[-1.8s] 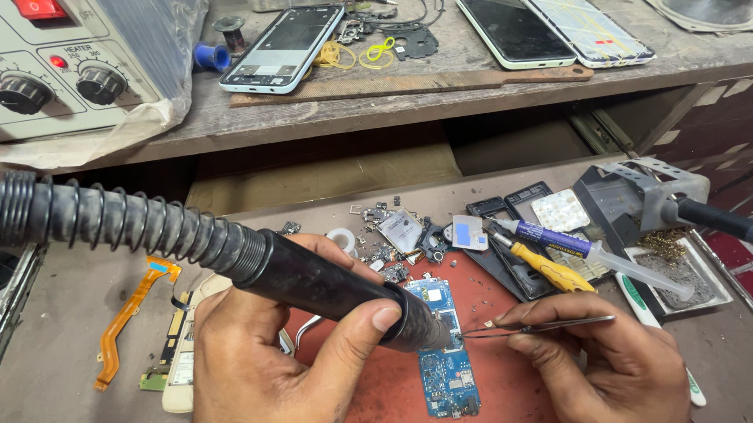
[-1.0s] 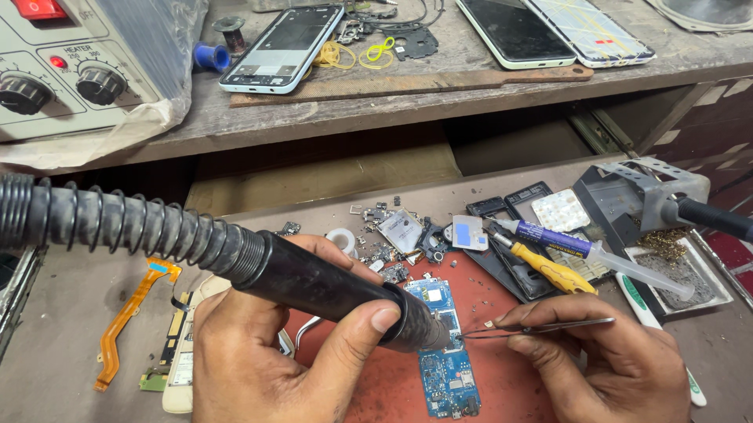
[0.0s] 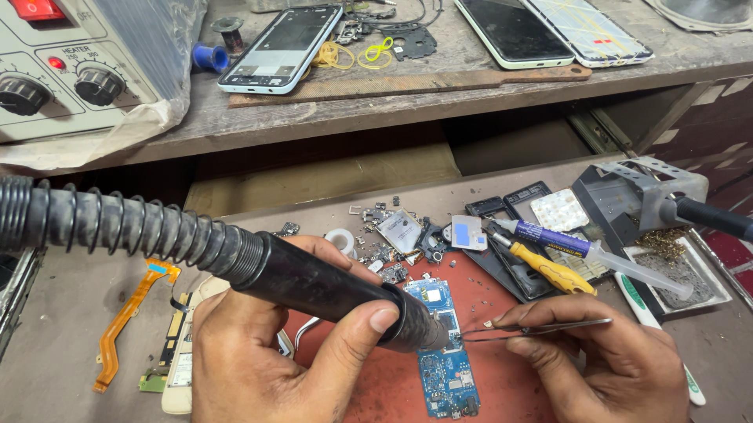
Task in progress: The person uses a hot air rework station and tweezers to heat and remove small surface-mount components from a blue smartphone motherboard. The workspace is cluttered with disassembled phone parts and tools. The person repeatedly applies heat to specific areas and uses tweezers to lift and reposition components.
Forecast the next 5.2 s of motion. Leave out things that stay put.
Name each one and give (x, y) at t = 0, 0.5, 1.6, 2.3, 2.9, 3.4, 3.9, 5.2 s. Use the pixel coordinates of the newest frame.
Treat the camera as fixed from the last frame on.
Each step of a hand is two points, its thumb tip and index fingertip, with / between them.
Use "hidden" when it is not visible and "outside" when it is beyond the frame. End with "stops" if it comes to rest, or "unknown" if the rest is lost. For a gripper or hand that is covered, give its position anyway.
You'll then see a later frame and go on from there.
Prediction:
metal tweezers: (537, 329) (541, 330) (557, 317) (545, 298) (560, 296) (572, 299) (628, 297) (623, 319)
right hand: (524, 337)/(530, 318) (528, 333)/(533, 316) (545, 317)/(550, 305) (534, 312)/(543, 286) (547, 300)/(563, 283) (559, 295)/(569, 290) (586, 305)/(625, 292) (585, 307)/(564, 261)

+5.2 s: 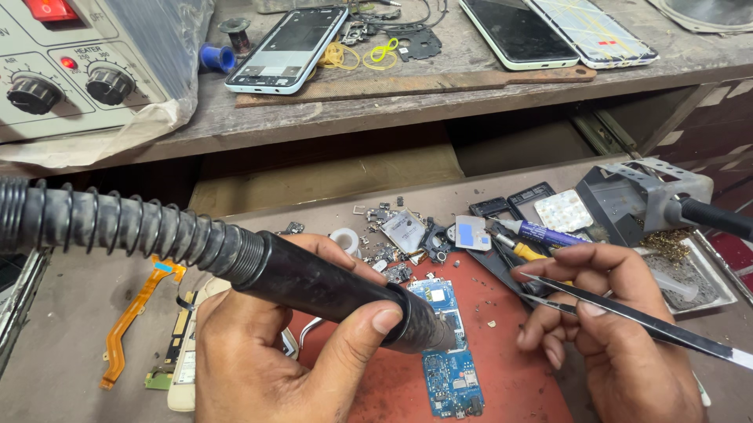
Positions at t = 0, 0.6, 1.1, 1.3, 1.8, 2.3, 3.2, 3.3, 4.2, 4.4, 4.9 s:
metal tweezers: (626, 316) (632, 309) (640, 306) (629, 299) (645, 256) (604, 276) (618, 251) (617, 251) (638, 266) (604, 326) (574, 334)
left hand: (383, 311)/(354, 270) (387, 312)/(354, 268) (387, 311)/(353, 267) (387, 312)/(354, 268) (388, 312)/(356, 271) (390, 310)/(364, 279) (392, 312)/(366, 277) (393, 313)/(366, 279) (392, 310)/(366, 277) (390, 310)/(364, 276) (388, 304)/(358, 267)
right hand: (588, 303)/(567, 257) (600, 296)/(546, 264) (599, 300)/(555, 279) (578, 305)/(560, 284) (564, 297)/(561, 284) (519, 310)/(528, 296) (529, 310)/(537, 289) (527, 312)/(540, 296) (582, 300)/(593, 264) (573, 343)/(566, 315) (549, 345)/(557, 324)

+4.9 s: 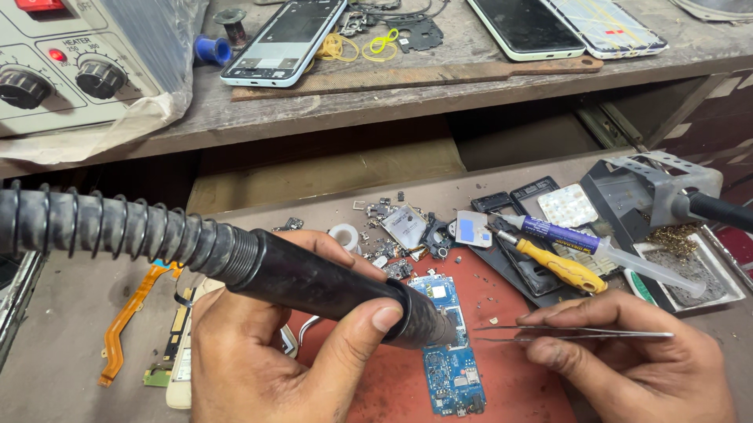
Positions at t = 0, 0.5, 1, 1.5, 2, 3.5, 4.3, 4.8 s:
metal tweezers: (573, 334) (552, 329) (550, 327) (550, 325) (550, 324) (571, 319) (566, 332) (548, 331)
right hand: (547, 345)/(556, 324) (529, 341)/(535, 322) (525, 341)/(532, 320) (525, 339)/(530, 319) (526, 339)/(531, 317) (538, 325)/(546, 306) (542, 339)/(552, 320) (523, 344)/(528, 324)

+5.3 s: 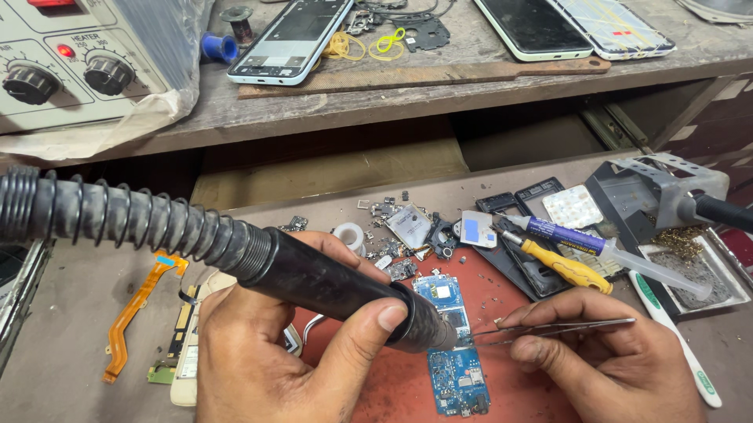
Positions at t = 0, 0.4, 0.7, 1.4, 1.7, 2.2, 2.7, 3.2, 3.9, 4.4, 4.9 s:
black hot air gun handpiece: (334, 287) (334, 286) (334, 286) (333, 287) (333, 287) (333, 287) (334, 286) (327, 285) (329, 286) (319, 287) (327, 288)
left hand: (388, 308)/(356, 266) (388, 308)/(356, 270) (388, 308)/(356, 268) (387, 310)/(354, 272) (387, 309)/(354, 271) (387, 310)/(358, 275) (390, 307)/(357, 273) (384, 308)/(353, 271) (383, 304)/(347, 260) (372, 297)/(336, 256) (386, 302)/(355, 269)

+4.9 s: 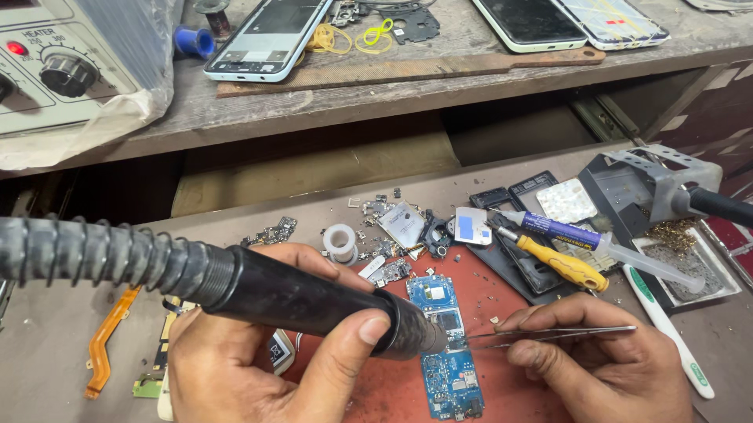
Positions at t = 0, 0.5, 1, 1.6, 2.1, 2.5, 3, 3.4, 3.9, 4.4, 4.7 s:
left hand: (374, 315)/(341, 280) (372, 316)/(334, 273) (362, 309)/(334, 271) (364, 308)/(333, 269) (361, 311)/(326, 270) (361, 312)/(325, 271) (364, 310)/(337, 273) (363, 310)/(331, 270) (365, 311)/(334, 269) (365, 315)/(333, 276) (361, 314)/(329, 274)

